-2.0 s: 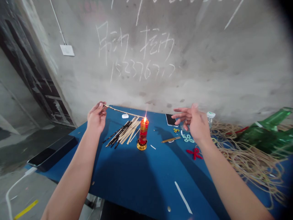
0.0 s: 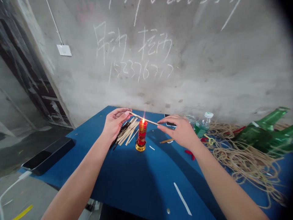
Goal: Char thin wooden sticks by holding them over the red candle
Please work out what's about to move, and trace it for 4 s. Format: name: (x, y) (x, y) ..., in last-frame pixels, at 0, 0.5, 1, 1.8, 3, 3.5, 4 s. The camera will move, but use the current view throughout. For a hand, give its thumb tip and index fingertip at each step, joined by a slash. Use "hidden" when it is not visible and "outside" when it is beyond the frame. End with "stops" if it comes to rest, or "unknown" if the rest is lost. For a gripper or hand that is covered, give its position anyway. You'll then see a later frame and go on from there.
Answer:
thin wooden stick: (145, 119) (148, 120) (150, 118) (153, 121) (151, 121) (152, 122) (153, 121)
right hand: (159, 126)/(158, 125) (163, 125)/(163, 126) (168, 124)/(168, 124) (172, 126)/(171, 126) (169, 126)/(168, 127) (170, 126)/(169, 126) (171, 126)/(171, 126)

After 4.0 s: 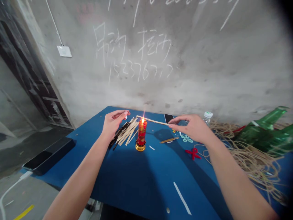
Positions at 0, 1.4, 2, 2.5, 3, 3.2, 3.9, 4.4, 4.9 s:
thin wooden stick: (153, 121) (147, 119) (148, 119) (149, 118) (155, 118) (156, 118) stops
left hand: (128, 113)/(129, 112) (130, 112)/(131, 114) (130, 112)/(130, 116) (130, 111)/(134, 115) (131, 113)/(134, 118) stops
right hand: (171, 125)/(170, 126) (168, 126)/(164, 121) (168, 121)/(167, 126) (167, 121)/(166, 124) (174, 120)/(173, 121) (175, 120)/(175, 121) (179, 120)/(179, 122) stops

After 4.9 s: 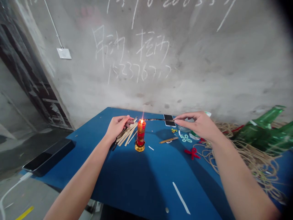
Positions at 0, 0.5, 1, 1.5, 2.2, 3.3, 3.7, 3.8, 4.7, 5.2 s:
thin wooden stick: (156, 119) (155, 120) (153, 120) (152, 121) (151, 120) (147, 120) (145, 120) (145, 120) (147, 120) (148, 121)
left hand: (130, 116)/(133, 120) (130, 116)/(133, 120) (130, 116)/(133, 120) (134, 119)/(135, 118) (133, 121)/(134, 119) (129, 118)/(129, 116) (127, 118)/(127, 117) (127, 118)/(127, 117) (128, 118)/(128, 119) (128, 119)/(129, 119)
right hand: (176, 121)/(175, 122) (174, 121)/(174, 122) (172, 121)/(172, 123) (171, 122)/(171, 124) (168, 122)/(168, 124) (167, 125)/(166, 126) (166, 126)/(165, 126) (166, 126)/(165, 127) (168, 121)/(168, 126) (168, 122)/(168, 126)

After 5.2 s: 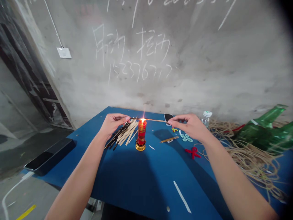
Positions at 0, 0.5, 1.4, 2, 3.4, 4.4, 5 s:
thin wooden stick: (149, 120) (149, 120) (145, 120) (144, 119) stops
left hand: (129, 118)/(130, 118) (129, 118)/(129, 118) (127, 118)/(127, 116) (126, 118)/(125, 115) (125, 117)/(125, 114) (124, 116)/(122, 113) (123, 115)/(122, 113)
right hand: (170, 121)/(169, 125) (170, 121)/(169, 125) (166, 124)/(165, 126) (164, 124)/(163, 127) (162, 127)/(161, 127) stops

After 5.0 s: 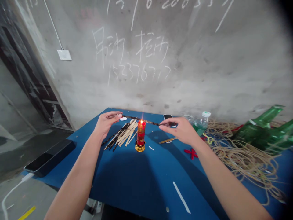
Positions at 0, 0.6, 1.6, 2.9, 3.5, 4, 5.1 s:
thin wooden stick: (141, 120) (140, 120) (138, 119) (136, 119) stops
left hand: (122, 116)/(122, 114) (122, 116)/(122, 114) (120, 115)/(119, 114) (118, 115)/(118, 113) (118, 115)/(117, 112) (116, 114)/(116, 112) (115, 114)/(115, 111)
right hand: (162, 127)/(161, 128) (160, 127)/(160, 129) (158, 127)/(157, 127) (156, 126)/(155, 125) stops

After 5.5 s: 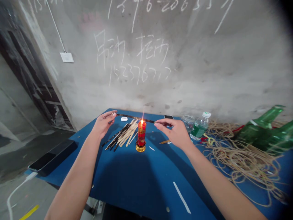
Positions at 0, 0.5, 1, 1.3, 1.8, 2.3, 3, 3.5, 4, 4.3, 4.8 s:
thin wooden stick: (136, 118) (135, 118) (135, 119) (135, 119) (134, 118) (133, 118) (131, 117) stops
right hand: (157, 125)/(156, 125) (160, 121)/(157, 126) (161, 121)/(158, 125) (161, 120)/(158, 124) (162, 119)/(159, 124) (163, 119)/(160, 123) (165, 118)/(161, 122) stops

